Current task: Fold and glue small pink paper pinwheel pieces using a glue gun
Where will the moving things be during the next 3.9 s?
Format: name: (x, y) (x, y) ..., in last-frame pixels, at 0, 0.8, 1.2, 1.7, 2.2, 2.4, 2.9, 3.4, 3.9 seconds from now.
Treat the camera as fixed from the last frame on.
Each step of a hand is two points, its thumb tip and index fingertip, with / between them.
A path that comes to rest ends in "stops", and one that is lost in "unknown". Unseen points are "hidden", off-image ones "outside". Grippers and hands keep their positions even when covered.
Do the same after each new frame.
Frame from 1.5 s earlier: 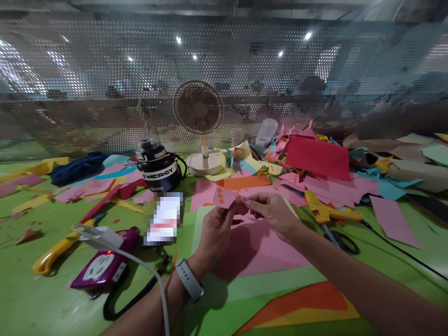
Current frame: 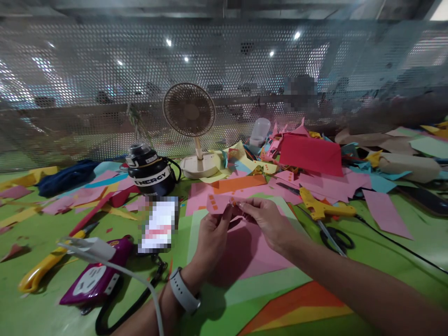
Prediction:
right hand: (236, 203)/(236, 207) (236, 203)/(236, 207) (236, 204)/(235, 208) (236, 204)/(235, 207) (236, 206)/(234, 208) (235, 206)/(235, 209) (244, 196)/(244, 198) (239, 202)/(240, 207) (241, 198)/(241, 204)

